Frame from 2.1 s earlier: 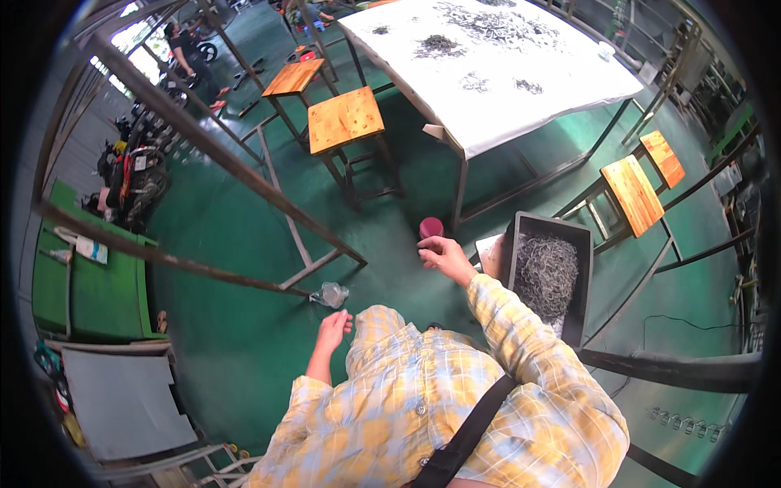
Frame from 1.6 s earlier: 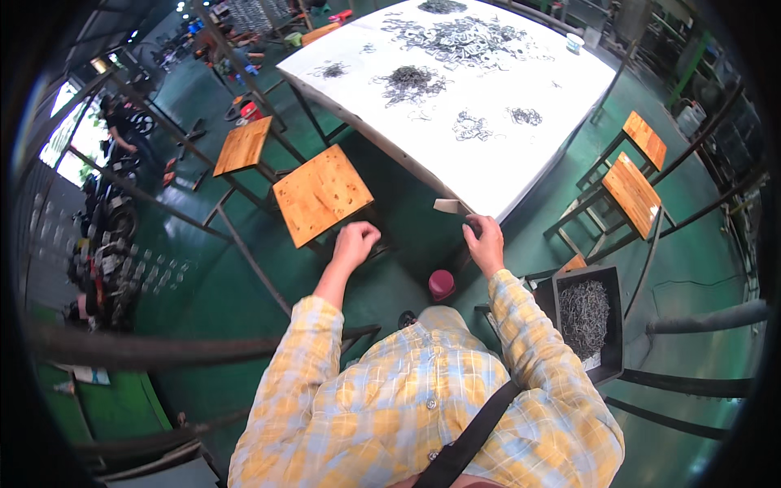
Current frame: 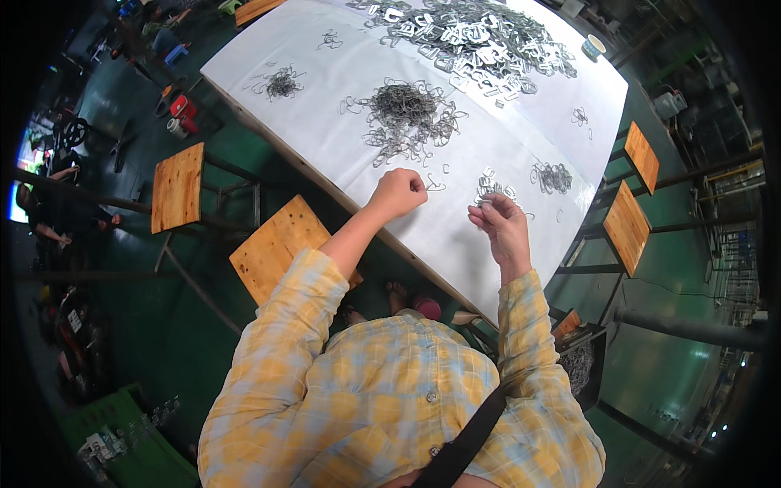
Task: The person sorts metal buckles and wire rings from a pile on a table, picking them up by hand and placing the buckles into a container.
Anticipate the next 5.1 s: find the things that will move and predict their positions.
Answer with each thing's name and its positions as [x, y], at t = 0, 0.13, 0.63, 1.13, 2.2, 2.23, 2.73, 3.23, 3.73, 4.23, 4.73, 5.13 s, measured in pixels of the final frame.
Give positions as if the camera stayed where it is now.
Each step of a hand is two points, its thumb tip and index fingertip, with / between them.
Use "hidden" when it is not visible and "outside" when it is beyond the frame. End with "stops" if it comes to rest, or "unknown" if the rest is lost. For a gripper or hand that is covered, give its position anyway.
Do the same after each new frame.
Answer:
silver metal buckle: [486, 204] [449, 199] [268, 238] [197, 285] [199, 397] [201, 400] [202, 414] [195, 406] [189, 403] [183, 398] [187, 394] [185, 391]
thin wire hook: [426, 187] [412, 185] [236, 246] hidden [189, 422] [190, 427] [194, 441] [188, 426] [181, 421] [177, 415] hidden hidden
left hand: [418, 195]/[416, 196] [409, 197]/[407, 197] [244, 259]/[240, 261] [184, 318]/[181, 322] [193, 421]/[194, 421] [194, 426]/[195, 425] [195, 440]/[196, 439] [192, 426]/[193, 427] [185, 421]/[185, 422] [180, 416]/[180, 419] [182, 411]/[181, 413] [182, 407]/[181, 408]
right hand: [484, 203]/[485, 197] [451, 197]/[451, 190] [255, 248]/[246, 239] [192, 314]/[164, 307] [196, 411]/[190, 409] [197, 414]/[191, 411] [199, 426]/[193, 424] [192, 422]/[187, 419] [185, 412]/[179, 405] [174, 408]/[174, 405] [185, 409]/[180, 403] [233, 385]/[228, 387]

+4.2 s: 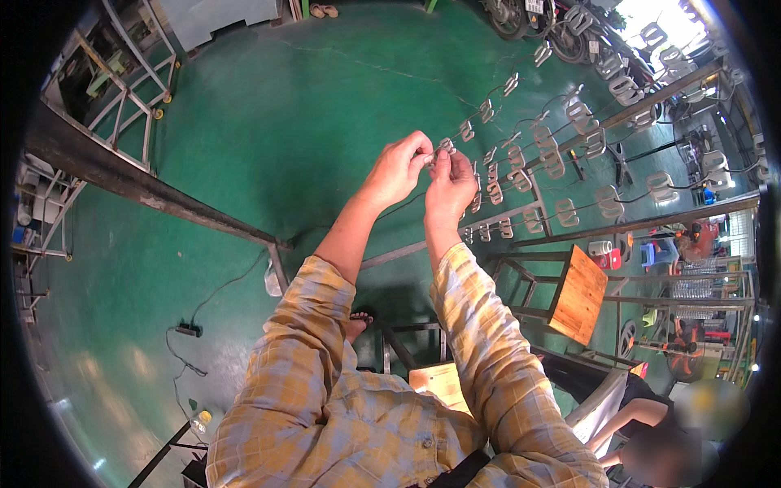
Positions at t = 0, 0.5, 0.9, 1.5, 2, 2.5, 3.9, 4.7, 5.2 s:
silver metal buckle: [432, 160] [433, 169] [444, 170] [456, 231] stops
left hand: [427, 157]/[425, 152] [428, 162]/[428, 158] [431, 165]/[430, 160] [375, 248]/[374, 246] [461, 353]/[465, 348] [466, 451]/[474, 450] outside outside outside
right hand: [442, 153]/[442, 149] [432, 180]/[440, 170] [412, 302]/[413, 287] [454, 429]/[456, 424] outside outside outside outside unknown

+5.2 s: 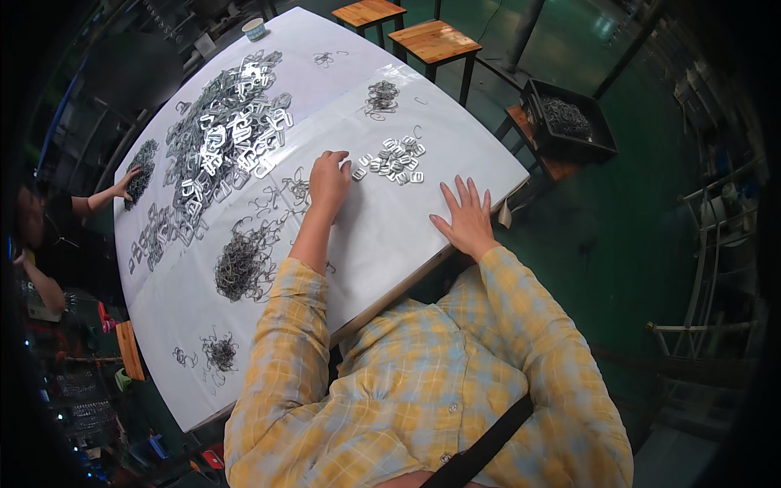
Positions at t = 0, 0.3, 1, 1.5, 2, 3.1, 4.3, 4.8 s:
chain of metal buckles and wire hooks: hidden hidden hidden hidden hidden [385, 233] [377, 247] [379, 242]
silver metal buckle: hidden hidden hidden hidden hidden [392, 206] [400, 196] [374, 221]
left hand: [353, 163]/[351, 155] [382, 156]/[384, 151] [387, 143]/[382, 142] [374, 164]/[366, 166] [382, 226]/[375, 228] [367, 245]/[364, 245] [372, 241]/[368, 245] [377, 237]/[370, 239]

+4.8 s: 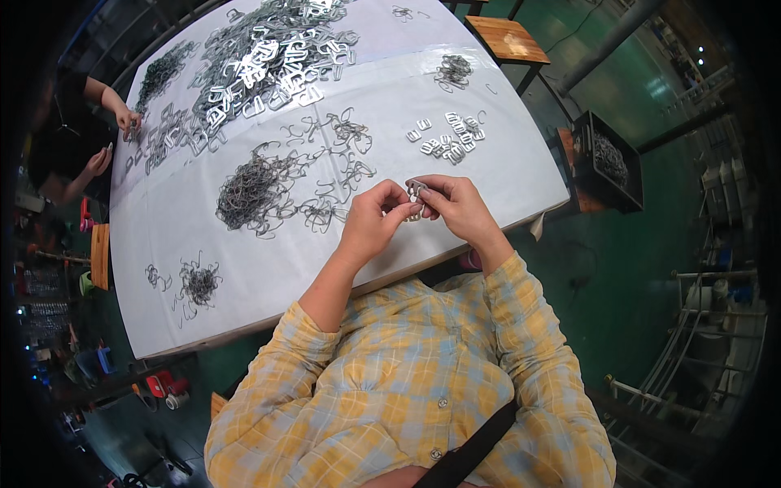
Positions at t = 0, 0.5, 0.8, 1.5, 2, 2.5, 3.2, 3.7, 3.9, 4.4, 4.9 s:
chain of metal buckles and wire hooks: [414, 212] [413, 213] [415, 200] [436, 190] [434, 188] [437, 189] [431, 192] [418, 188] [412, 196] [433, 209] [477, 207]
silver metal buckle: [415, 189] [413, 191] [415, 190] [434, 179] [434, 180] [436, 182] hidden hidden hidden hidden hidden
silver metal buckle: hidden hidden hidden hidden hidden hidden hidden hidden [466, 154] [456, 162] [491, 187]
left hand: [415, 207]/[405, 207] [413, 206]/[400, 208] [413, 204]/[400, 207] [318, 185]/[319, 188] [336, 161]/[336, 164] [332, 167]/[335, 168] [424, 191]/[424, 184] [409, 184]/[412, 180] [407, 189]/[409, 186] [432, 198]/[433, 196] [463, 205]/[464, 193]
right hand: [421, 192]/[409, 185] [420, 197]/[413, 192] [424, 197]/[419, 194] [444, 185]/[441, 181] [446, 187]/[442, 182] [445, 188]/[442, 184] [439, 191]/[434, 188] [452, 179]/[450, 176] [459, 158]/[463, 151] [459, 164]/[461, 164] [497, 193]/[498, 190]

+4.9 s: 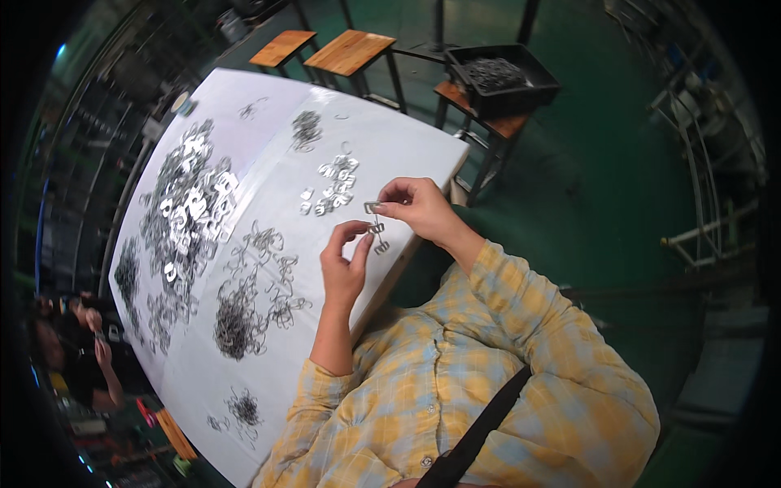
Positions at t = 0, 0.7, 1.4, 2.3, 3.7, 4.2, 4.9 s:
chain of metal buckles and wire hooks: [377, 229] [632, 213] [618, 209] [560, 186] [492, 176] [442, 196] [328, 237]
silver metal buckle: [371, 207] [641, 196] [632, 204] [574, 167] [507, 163] [454, 180] [330, 234]
small pile of silver buckles: [331, 184] [331, 184] [331, 184] [342, 175] [346, 216] stops
left hand: [368, 235]/[362, 225] [377, 248]/[370, 235] [370, 244]/[363, 228] [358, 185]/[348, 170] [275, 253]/[276, 252] [260, 220]/[261, 221] [286, 262]/[282, 264]
right hand: [379, 208]/[381, 204] [639, 192]/[639, 190] [635, 210]/[634, 206] [579, 172]/[578, 166] [512, 167]/[513, 163] [459, 184]/[461, 176] [333, 237]/[333, 230]

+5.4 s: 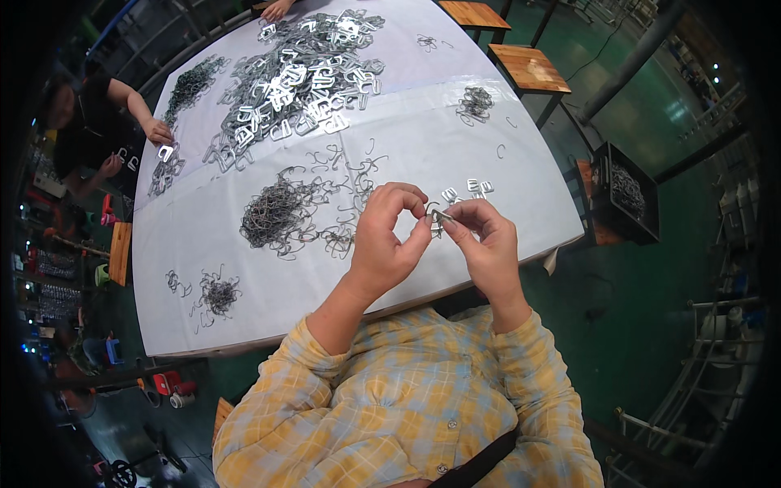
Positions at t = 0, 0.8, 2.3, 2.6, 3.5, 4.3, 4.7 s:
chain of metal buckles and wire hooks: [438, 221] [403, 216] [475, 229] [505, 223] [461, 218] [445, 221] [452, 230]
silver metal buckle: hidden hidden hidden hidden hidden [493, 225] [491, 207]
left hand: [424, 221]/[417, 216] [396, 217]/[391, 211] [451, 234]/[458, 224] [353, 166]/[357, 164] [452, 221]/[450, 215] [432, 209]/[434, 204] [444, 219]/[446, 215]
right hand: [445, 222]/[448, 218] [491, 222]/[498, 212] [487, 225]/[483, 223] [512, 224]/[513, 218] [467, 225]/[467, 211] [492, 226]/[498, 218] [498, 206]/[497, 207]

